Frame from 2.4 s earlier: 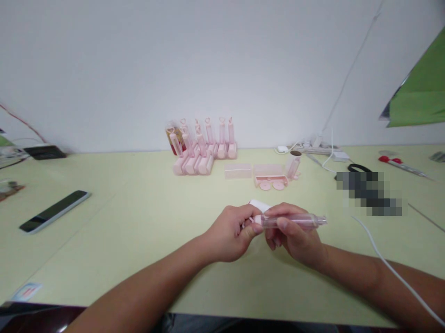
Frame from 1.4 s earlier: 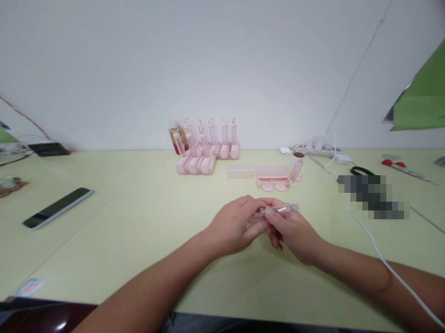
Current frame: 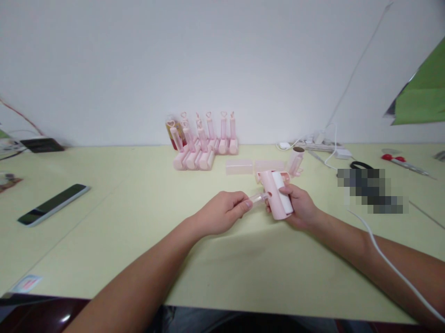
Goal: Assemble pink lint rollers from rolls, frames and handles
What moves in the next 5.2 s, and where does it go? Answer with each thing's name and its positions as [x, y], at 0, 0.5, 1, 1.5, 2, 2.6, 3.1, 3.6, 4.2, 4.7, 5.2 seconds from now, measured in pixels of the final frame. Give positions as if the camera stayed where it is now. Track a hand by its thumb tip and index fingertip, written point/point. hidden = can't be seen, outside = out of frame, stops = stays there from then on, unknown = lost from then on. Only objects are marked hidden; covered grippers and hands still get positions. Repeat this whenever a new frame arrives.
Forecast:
clear pink handle with heart loop: [252, 201] [245, 204] [244, 205] [245, 208] [257, 192] [273, 203] [276, 216] [276, 220] [276, 220] [277, 221] [278, 217]
pink roller head with white roll: [276, 195] [274, 198] [272, 200] [271, 205] [266, 174] [282, 167] [260, 184] [256, 190] stops
translucent pink roller cover: [239, 166] [239, 166] [239, 166] [239, 166] [239, 166] [239, 166] [240, 165] [239, 175] [240, 177] [240, 178] [242, 180]
left hand: [252, 204]/[247, 215] [252, 208]/[246, 209] [252, 208]/[247, 211] [253, 211]/[246, 214] [261, 195]/[260, 204] [248, 183]/[246, 184] [235, 171]/[233, 159] [233, 184]/[238, 177] [236, 185]/[241, 178] [236, 186]/[241, 179] [234, 185]/[239, 181]
right hand: [278, 190]/[272, 188] [271, 195]/[267, 184] [267, 197]/[266, 185] [265, 201]/[266, 188] [267, 201]/[260, 190] [274, 185]/[266, 190] [261, 196]/[253, 203] [259, 200]/[253, 209] [258, 200]/[254, 210] [259, 200]/[254, 210] [262, 200]/[255, 208]

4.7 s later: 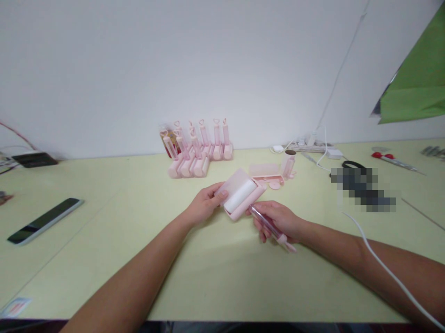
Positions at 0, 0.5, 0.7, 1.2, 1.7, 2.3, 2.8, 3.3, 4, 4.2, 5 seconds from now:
clear pink handle with heart loop: [270, 227] [271, 223] [271, 224] [273, 223] [272, 226] [272, 218] [233, 167] [209, 148] [209, 144] stops
pink roller head with white roll: [244, 199] [244, 199] [244, 199] [244, 199] [245, 201] [248, 197] [233, 188] [215, 167] stops
translucent pink roller cover: [233, 185] [235, 187] [236, 188] [237, 189] [240, 196] [244, 193] [233, 193] [215, 171] stops
left hand: [230, 193]/[235, 185] [228, 192]/[233, 187] [227, 192]/[231, 190] [230, 192]/[235, 193] [236, 204]/[243, 187] [240, 224]/[243, 189] [231, 201]/[223, 183] [222, 174]/[209, 168] [234, 166]/[227, 166] [254, 167]/[249, 169] [284, 152]/[285, 151]
right hand: [253, 206]/[249, 216] [257, 205]/[250, 214] [256, 206]/[250, 215] [258, 205]/[250, 214] [256, 208]/[249, 216] [258, 201]/[249, 208] [261, 196]/[249, 207] [258, 198]/[247, 208] [255, 199]/[246, 208] stops

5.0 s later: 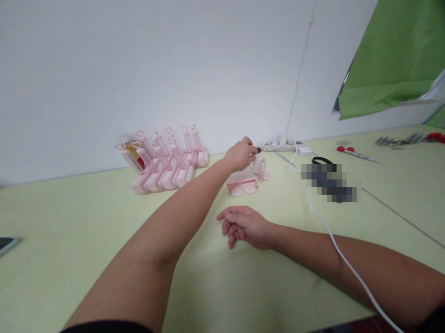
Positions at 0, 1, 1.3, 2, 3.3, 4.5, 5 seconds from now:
white adhesive roll: [257, 160] [212, 224] [212, 228] [210, 227] [206, 217] [214, 223] [214, 221]
round pink end cap: [237, 192] [233, 202] [227, 216] [226, 213] hidden hidden hidden
round pink end cap: [250, 190] hidden hidden hidden [239, 209] [229, 208] [228, 207]
left hand: [255, 157]/[257, 156] [219, 236]/[214, 207] [220, 239]/[222, 217] [219, 235]/[219, 214] [196, 206]/[187, 215] [218, 235]/[218, 228] [218, 233]/[217, 227]
right hand: [224, 217]/[220, 222] [232, 210]/[230, 207] [230, 222]/[229, 217] [229, 226]/[229, 210] [238, 213]/[235, 208] [233, 218]/[227, 210] [233, 220]/[228, 207]

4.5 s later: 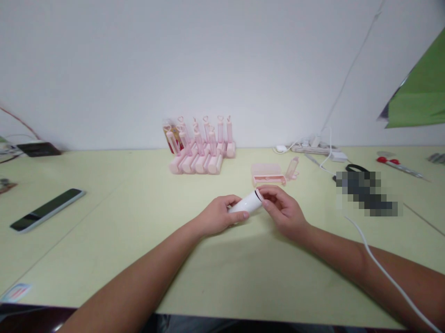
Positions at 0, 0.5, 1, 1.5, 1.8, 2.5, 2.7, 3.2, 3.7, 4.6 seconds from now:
white adhesive roll: [245, 204] [245, 203] [243, 200] [236, 192] [237, 193] [230, 189] [233, 192] [237, 194] [240, 197] [247, 206]
pink roller frame: [268, 179] [268, 179] [268, 179] [268, 181] [269, 181] [243, 202] [246, 204] [257, 227] [251, 222] [257, 220]
left hand: [248, 216]/[246, 211] [248, 213]/[244, 209] [247, 208]/[242, 206] [242, 197]/[235, 198] [241, 195]/[236, 198] [233, 186]/[233, 198] [238, 189]/[236, 200] [242, 192]/[239, 201] [244, 194]/[243, 206] [251, 204]/[247, 217]
right hand: [265, 202]/[260, 195] [266, 204]/[262, 192] [267, 199]/[260, 186] [253, 203]/[252, 185] [251, 202]/[251, 185] [251, 218]/[244, 210] [257, 204]/[252, 185] [255, 205]/[250, 203] [260, 200]/[265, 199] [260, 187]/[264, 201]

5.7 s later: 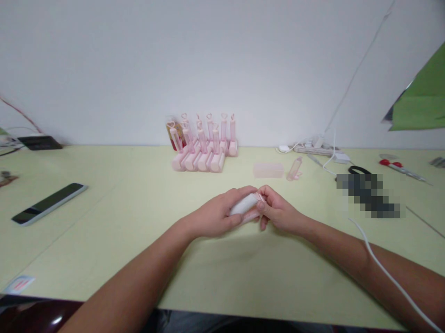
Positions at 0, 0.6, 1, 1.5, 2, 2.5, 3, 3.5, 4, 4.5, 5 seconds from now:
white adhesive roll: [243, 205] [249, 205] [246, 209] [248, 208] [248, 207] [246, 203] [246, 199] [248, 193] [251, 188] stops
pink roller frame: [252, 215] [257, 210] [259, 208] [261, 208] [262, 206] [261, 204] [257, 204] [254, 202] stops
left hand: [244, 218]/[257, 192] [247, 217]/[257, 193] [256, 220]/[251, 206] [257, 219]/[252, 203] [258, 219]/[252, 202] [258, 216]/[248, 199] [255, 211]/[242, 197] [247, 208]/[243, 181] [246, 203]/[240, 182] [243, 198]/[235, 190] [238, 194]/[234, 196]
right hand: [257, 203]/[256, 202] [257, 201]/[258, 207] [255, 213]/[260, 210] [256, 213]/[264, 212] [257, 211]/[265, 211] [258, 207]/[258, 201] [258, 215]/[256, 193] [266, 189]/[262, 185] [269, 185]/[266, 183] [261, 196]/[260, 186] [261, 197]/[261, 185]

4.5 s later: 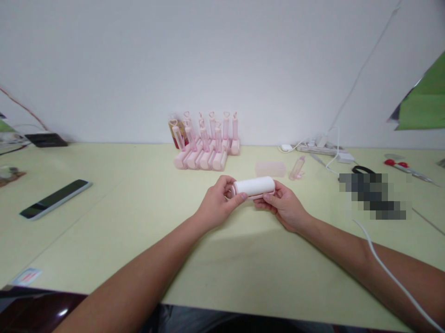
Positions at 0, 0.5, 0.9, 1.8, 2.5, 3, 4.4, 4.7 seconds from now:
white adhesive roll: [254, 187] [253, 187] [255, 186] [254, 186] [254, 187] [253, 187] [245, 197] [241, 195]
pink roller frame: [255, 196] [254, 197] [255, 195] [255, 195] [255, 197] [254, 197] [252, 206] [246, 206]
left hand: [245, 196]/[236, 188] [240, 193]/[236, 194] [239, 194]/[233, 173] [240, 198]/[237, 173] [240, 204]/[239, 173] [243, 198]/[237, 173] [249, 207]/[244, 183] [244, 202]/[239, 184]
right hand: [263, 195]/[262, 185] [263, 195]/[262, 184] [264, 194]/[264, 183] [264, 194]/[264, 183] [263, 195]/[263, 183] [263, 195]/[263, 183] [269, 192]/[268, 179] [293, 170]/[297, 157]

